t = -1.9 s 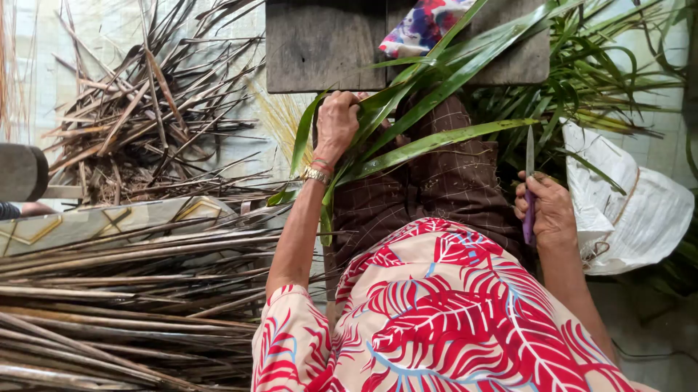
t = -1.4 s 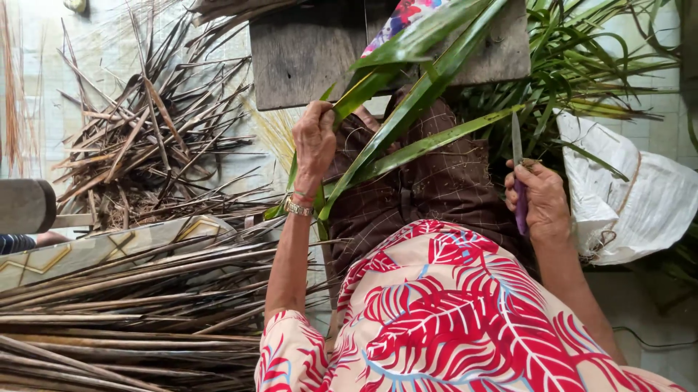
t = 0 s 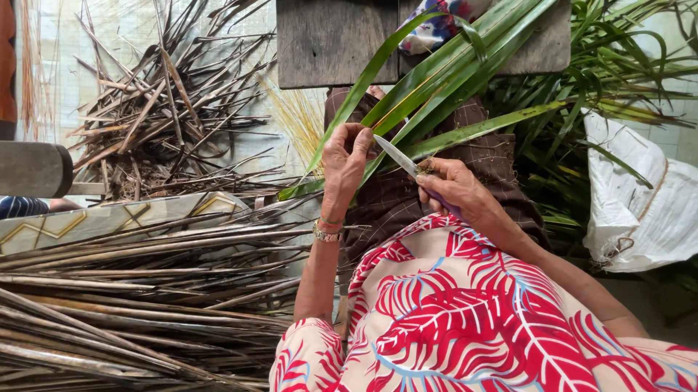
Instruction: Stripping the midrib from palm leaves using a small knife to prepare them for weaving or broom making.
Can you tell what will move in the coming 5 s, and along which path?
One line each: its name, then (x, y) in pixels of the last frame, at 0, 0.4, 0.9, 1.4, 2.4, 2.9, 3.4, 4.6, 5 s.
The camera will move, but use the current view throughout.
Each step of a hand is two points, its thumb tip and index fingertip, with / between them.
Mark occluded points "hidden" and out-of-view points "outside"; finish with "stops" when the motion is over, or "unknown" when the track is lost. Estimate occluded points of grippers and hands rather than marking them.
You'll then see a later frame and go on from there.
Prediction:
small knife with purple handle: (418, 175) (419, 175) (441, 138) (467, 106) (541, 94) (650, 109) (636, 185) (643, 188) (537, 178)
palm leaflet with thin midrib: (436, 72) (437, 74) (446, 81) (467, 70) (512, 77) (513, 125) (395, 60) (616, 77) (592, 129)
left hand: (369, 127)/(369, 131) (370, 132)/(369, 134) (380, 139)/(380, 141) (418, 121)/(399, 100) (402, 147)/(394, 158) (348, 176)/(350, 178) (336, 89)/(342, 110) (619, 86)/(593, 84) (516, 172)/(505, 193)
right hand: (421, 177)/(415, 178) (422, 178)/(416, 179) (444, 142)/(438, 137) (469, 111)/(463, 109) (539, 89)/(535, 88) (655, 97)/(652, 96) (653, 154)/(644, 146) (642, 186)/(640, 179) (536, 180)/(534, 173)

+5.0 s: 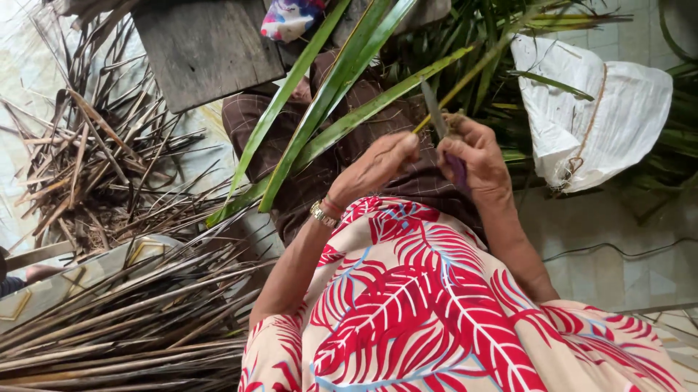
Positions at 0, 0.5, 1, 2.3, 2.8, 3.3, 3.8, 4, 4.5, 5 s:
small knife with purple handle: (444, 135) (415, 143) (417, 142) (449, 109) (415, 137) (422, 121) (476, 89) (486, 83) (478, 74) (504, 58)
palm leaflet with thin midrib: (474, 72) (464, 90) (451, 72) (452, 81) (446, 97) (439, 99) (445, 107) (429, 121) (402, 124) (374, 140)
left hand: (412, 139)/(413, 161) (401, 146)/(405, 145) (407, 136)/(411, 144) (400, 162)/(399, 170) (396, 155)/(395, 157) (372, 161)/(378, 166) (353, 184)/(349, 185) (326, 194)/(324, 193) (291, 203)/(290, 208) (242, 228)/(243, 231)
right hand: (443, 138)/(440, 130) (415, 148)/(411, 134) (417, 150)/(410, 132) (450, 109)/(441, 103) (416, 142)/(409, 130) (423, 122)/(413, 118) (476, 84)/(466, 81) (489, 78)/(478, 75) (480, 68)/(468, 68) (509, 49)/(499, 47)

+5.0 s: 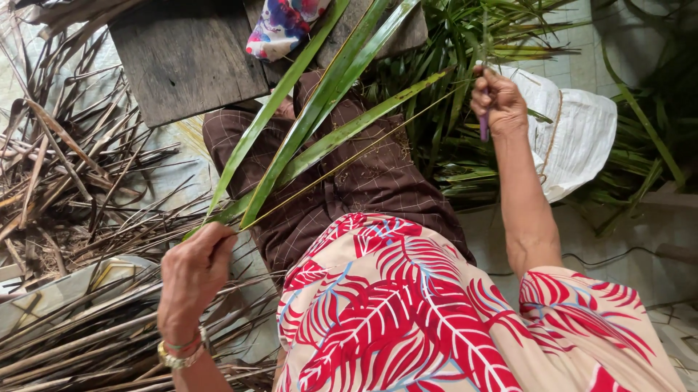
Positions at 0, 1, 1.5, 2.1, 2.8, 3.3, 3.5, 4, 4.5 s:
small knife with purple handle: (484, 76) (484, 122) (403, 152) (408, 149) (429, 136) (444, 127) (445, 124) (450, 118) (470, 100)
palm leaflet with thin midrib: (365, 150) (435, 75) (461, 80) (461, 78) (454, 100) (439, 131) (431, 138) (414, 153) (391, 168)
left hand: (234, 238)/(234, 241) (370, 150)/(371, 150) (394, 152)/(401, 143) (401, 158)/(399, 160) (389, 184)/(389, 185) (363, 212)/(365, 214) (351, 221)/(354, 225) (330, 239)/(330, 244) (299, 253)/(298, 260)
right hand: (488, 68)/(479, 66) (484, 124)/(476, 114) (407, 159)/(402, 144) (409, 151)/(405, 145) (431, 137)/(422, 132) (445, 128)/(436, 122) (447, 126)/(437, 121) (452, 118)/(445, 112) (473, 98)/(464, 95)

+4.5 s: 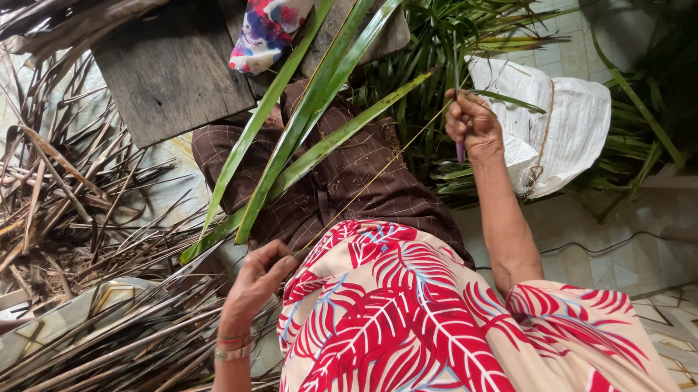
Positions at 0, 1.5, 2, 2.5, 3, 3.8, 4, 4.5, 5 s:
small knife with purple handle: (457, 98) (402, 140) (421, 123) (426, 117) (439, 106) (487, 89) (510, 94) (393, 153) (363, 175)
palm leaflet with thin midrib: (382, 171) (414, 116) (400, 142) (384, 153) (371, 166) (355, 171) (296, 152) (367, 100) (412, 88)
left hand: (294, 261)/(294, 268) (341, 211)/(344, 215) (312, 235)/(317, 241) (288, 247)/(290, 256) (272, 258)/(276, 266) (232, 269)/(232, 278) (228, 263)/(232, 271) (325, 186)/(328, 183) (347, 184)/(349, 176)
right hand: (459, 95)/(451, 93) (403, 146)/(397, 135) (424, 127)/(413, 118) (428, 119)/(417, 110) (441, 107)/(430, 101) (496, 73)/(488, 65) (524, 59)/(518, 54) (398, 159)/(388, 140) (363, 177)/(363, 176)

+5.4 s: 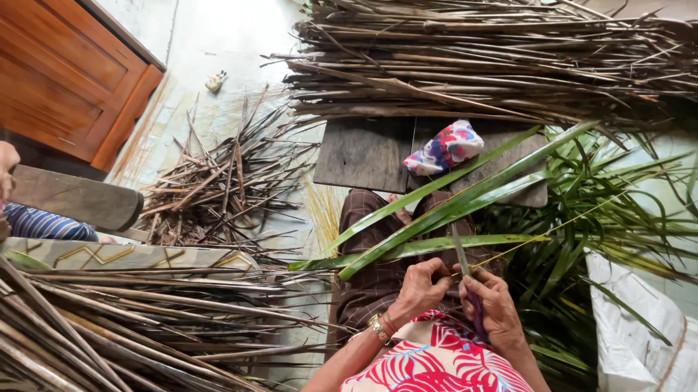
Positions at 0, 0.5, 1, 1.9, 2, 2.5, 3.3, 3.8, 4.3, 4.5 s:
small knife with purple handle: (467, 278) (481, 273) (477, 274) (467, 274) (468, 273) (470, 267) (469, 262) (464, 264) (450, 264) (444, 264)
palm leaflet with thin midrib: (540, 236) (542, 240) (536, 238) (500, 247) (500, 247) (504, 234) (501, 227) (487, 231) (476, 229) (471, 228)
left hand: (446, 280)/(444, 280) (444, 283)/(443, 282) (442, 281)/(441, 281) (448, 282)/(445, 280) (444, 277)/(435, 290) (404, 290)/(400, 290) (408, 280)/(403, 280) (407, 278)/(403, 278) (406, 280)/(403, 278) (409, 263)/(416, 275)
right hand: (467, 281)/(459, 268) (481, 275)/(471, 262) (477, 275)/(467, 264) (467, 276)/(456, 266) (470, 272)/(458, 265) (471, 267)/(459, 262) (472, 263)/(461, 260) (465, 265)/(454, 260) (451, 263)/(441, 262) (445, 264)/(435, 264)

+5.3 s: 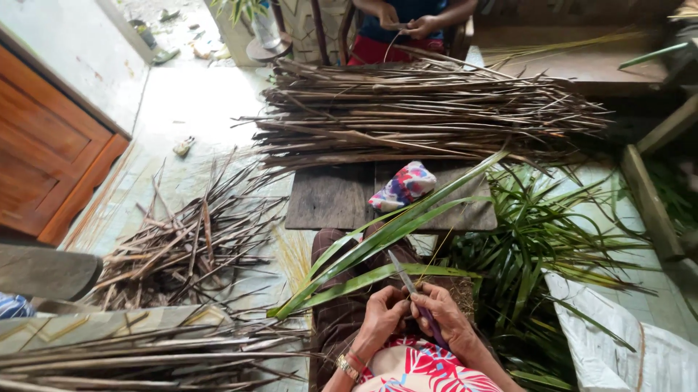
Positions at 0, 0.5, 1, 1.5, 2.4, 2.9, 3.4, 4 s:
small knife with purple handle: (414, 294) (417, 295) (420, 297) (437, 290) (546, 270) (586, 284) (620, 285) (677, 278)
palm leaflet with thin midrib: (441, 245) (469, 237) (467, 242) (494, 244) (499, 275) (477, 283) (468, 280) (405, 239)
left hand: (408, 303)/(408, 301) (404, 301)/(405, 297) (407, 301)/(404, 299) (404, 308)/(404, 303) (382, 310)/(383, 309) (357, 309)/(353, 306) (340, 306)/(341, 302) (316, 285)/(313, 282)
right hand: (415, 297)/(406, 292) (415, 297)/(407, 289) (416, 296)/(408, 290) (436, 291)/(425, 284) (547, 269)/(532, 258) (589, 269)/(576, 259) (623, 264)/(610, 255) (680, 266)/(669, 260)

